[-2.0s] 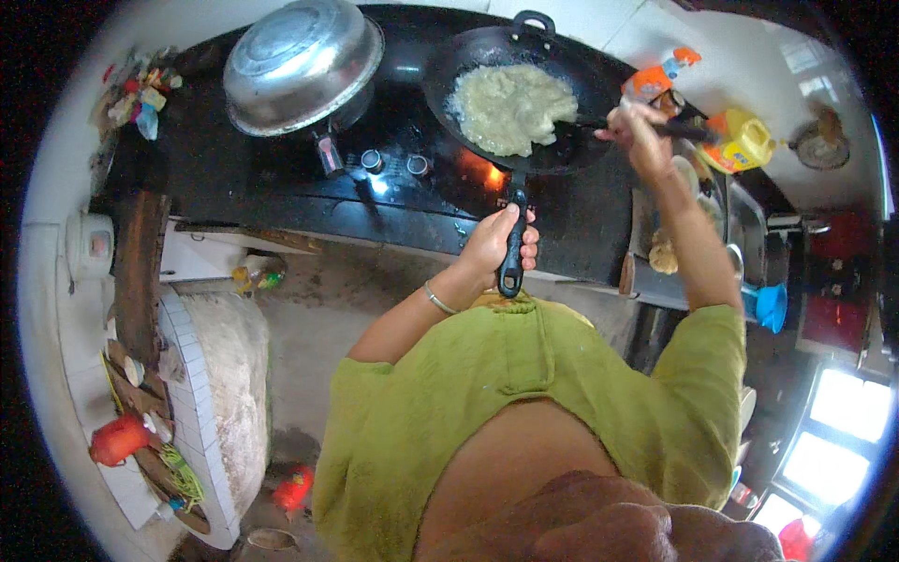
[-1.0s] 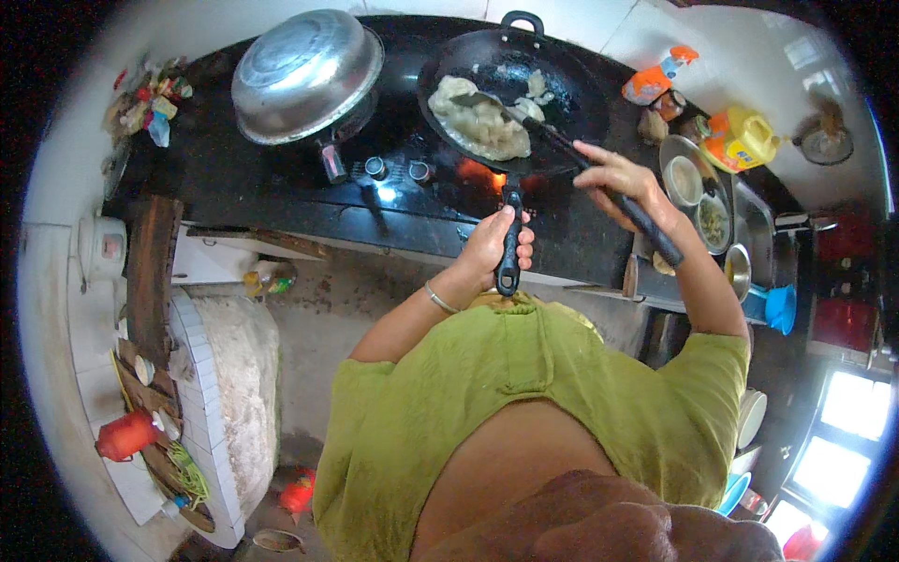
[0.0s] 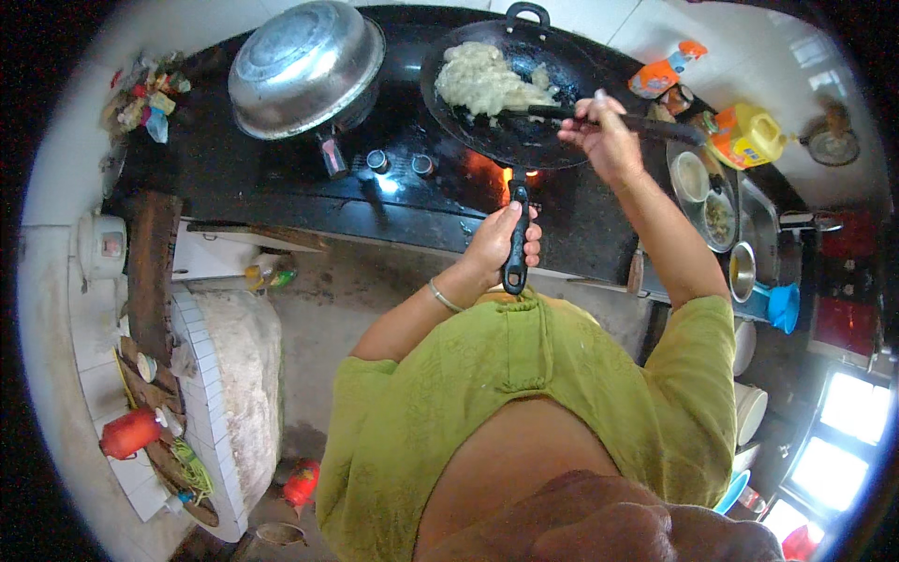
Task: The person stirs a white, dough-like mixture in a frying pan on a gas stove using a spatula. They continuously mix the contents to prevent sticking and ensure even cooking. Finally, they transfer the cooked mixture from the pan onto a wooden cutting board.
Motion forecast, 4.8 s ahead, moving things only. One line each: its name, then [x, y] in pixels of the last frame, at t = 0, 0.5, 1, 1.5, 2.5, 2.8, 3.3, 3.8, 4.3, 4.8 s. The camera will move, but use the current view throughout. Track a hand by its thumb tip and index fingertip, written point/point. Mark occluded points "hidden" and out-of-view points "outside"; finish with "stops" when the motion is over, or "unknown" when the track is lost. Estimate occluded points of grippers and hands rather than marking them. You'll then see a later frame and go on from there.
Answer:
metal spatula with black handle: [604, 119] [657, 137] [565, 101] [653, 128] [662, 80] [632, 86] [660, 78] [601, 63] [654, 161] [615, 125]
right hand: [601, 95]/[593, 112] [691, 119]/[685, 135] [580, 84]/[568, 90] [659, 93]/[662, 125] [637, 69]/[651, 91] [618, 29]/[639, 64] [660, 63]/[655, 69] [613, 65]/[603, 56] [680, 189]/[669, 180] [619, 135]/[615, 125]

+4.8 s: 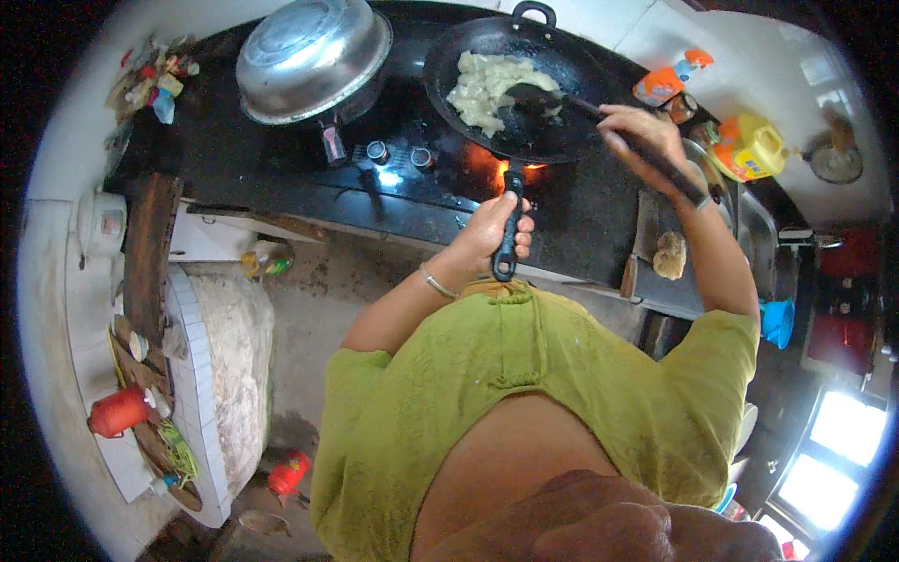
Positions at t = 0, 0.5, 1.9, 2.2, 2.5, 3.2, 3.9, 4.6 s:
metal spatula with black handle: [610, 124] [615, 109] [643, 125] [607, 124] [634, 85] [574, 88] [626, 145] [619, 154]
right hand: [614, 134]/[610, 123] [664, 87]/[652, 117] [654, 105]/[644, 129] [625, 106]/[619, 128] [657, 55]/[658, 79] [588, 73]/[582, 92] [645, 129]/[642, 152] [645, 139]/[633, 161]

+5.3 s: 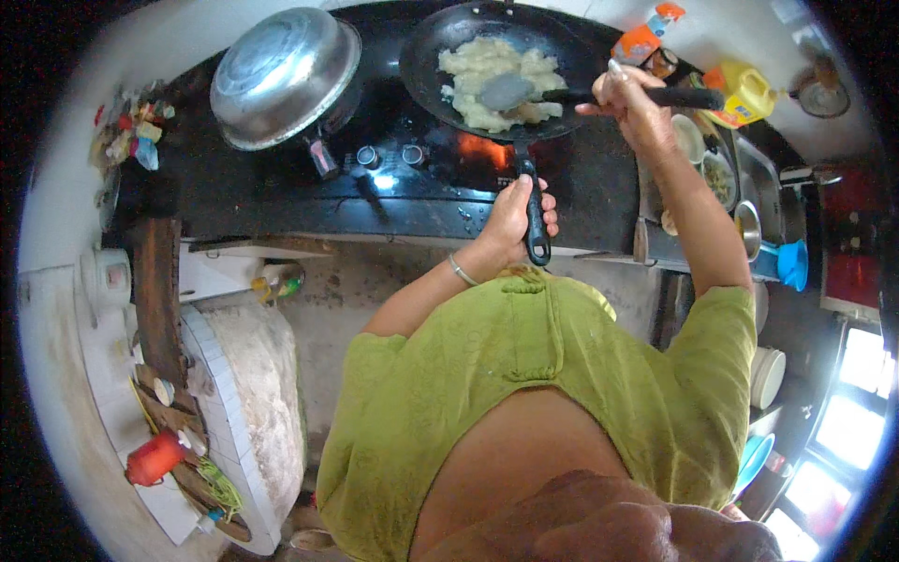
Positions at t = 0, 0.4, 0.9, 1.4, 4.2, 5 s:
metal spatula with black handle: [600, 97] [605, 107] [539, 155] stops
left hand: [526, 175]/[542, 187] [533, 172]/[549, 185] [525, 184]/[566, 196] [515, 214]/[555, 228] [700, 413]/[701, 427] [697, 424]/[696, 438]
right hand: [616, 68]/[613, 98] [607, 96]/[607, 118] [569, 192]/[540, 162] [600, 224]/[605, 190] [655, 369]/[650, 359] [684, 409]/[680, 393]

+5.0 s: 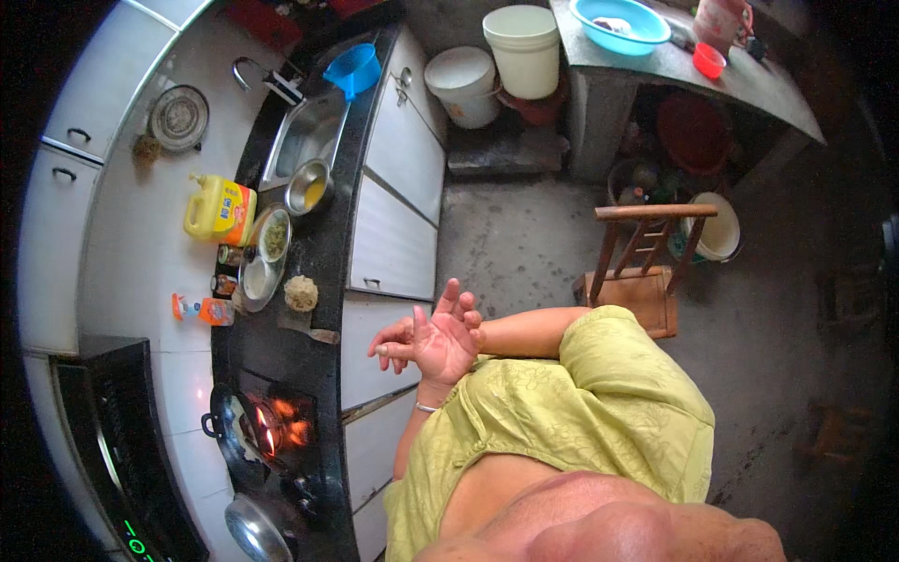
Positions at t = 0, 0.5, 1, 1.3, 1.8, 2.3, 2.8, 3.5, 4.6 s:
left hand: [413, 309]/[453, 284] [407, 368]/[423, 352] [419, 357]/[433, 343] [421, 361]/[434, 347] [427, 364]/[440, 350] [425, 362]/[438, 348] [426, 370]/[440, 353] [418, 376]/[436, 361] [424, 379]/[439, 364]
right hand: [379, 356]/[370, 358] [510, 268]/[503, 269] [489, 268]/[486, 268] [491, 273]/[486, 274] [498, 276]/[492, 276] [497, 276]/[493, 276] [499, 278]/[495, 279] [500, 284]/[495, 286] [501, 291]/[496, 291]

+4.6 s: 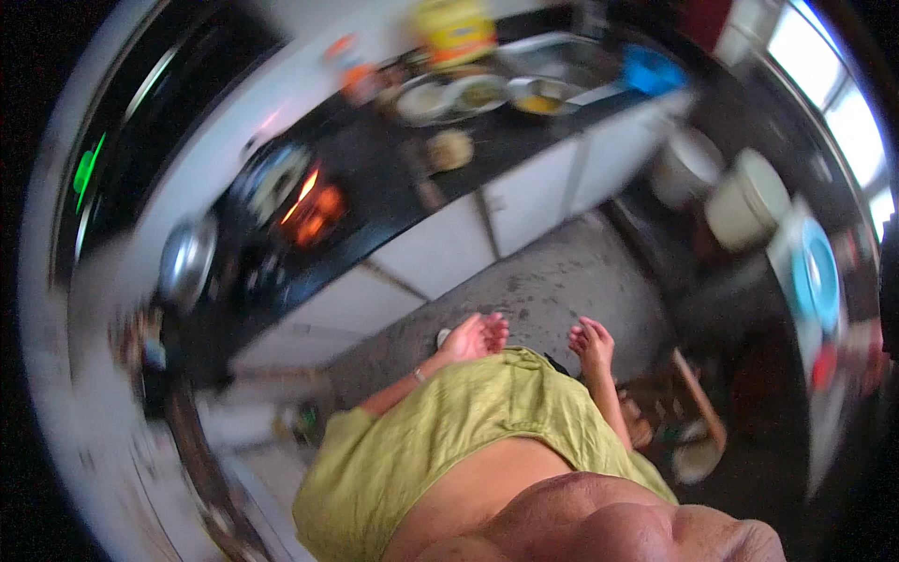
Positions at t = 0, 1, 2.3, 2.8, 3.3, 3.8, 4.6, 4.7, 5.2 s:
metal spatula with black handle: hidden [172, 269] [174, 195] [198, 182] [190, 206] [213, 172] [178, 215] [184, 200] [229, 151]
left hand: [474, 314]/[497, 318] [308, 300]/[323, 287] [291, 238]/[303, 228] [288, 239]/[298, 232] [295, 237]/[305, 230] [292, 238]/[303, 229] [291, 240]/[300, 234] [290, 241]/[299, 235] [284, 246]/[295, 242]
right hand: [586, 324]/[581, 320] [293, 216]/[271, 220] [235, 139]/[243, 148] [245, 125]/[253, 132] [243, 151]/[250, 159] [241, 117]/[251, 123] [260, 197]/[259, 184] [256, 175]/[263, 165] [286, 118]/[290, 126]

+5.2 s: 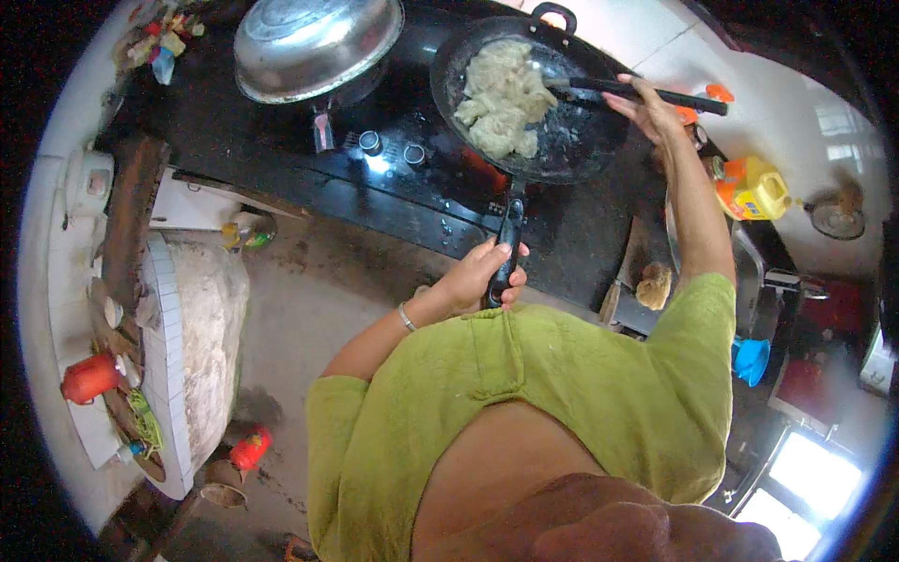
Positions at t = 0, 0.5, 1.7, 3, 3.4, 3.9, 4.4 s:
metal spatula with black handle: [629, 90] [640, 157] [642, 194] [640, 131] [663, 98] [629, 123] [587, 161]
left hand: [510, 245]/[522, 252] [501, 237]/[518, 245] [495, 233]/[511, 242] stops
right hand: [635, 80]/[621, 82] [664, 177]/[646, 170] [662, 216]/[645, 209] [647, 104]/[643, 119] [713, 74]/[695, 97] [616, 92]/[610, 112] [596, 130]/[589, 158]

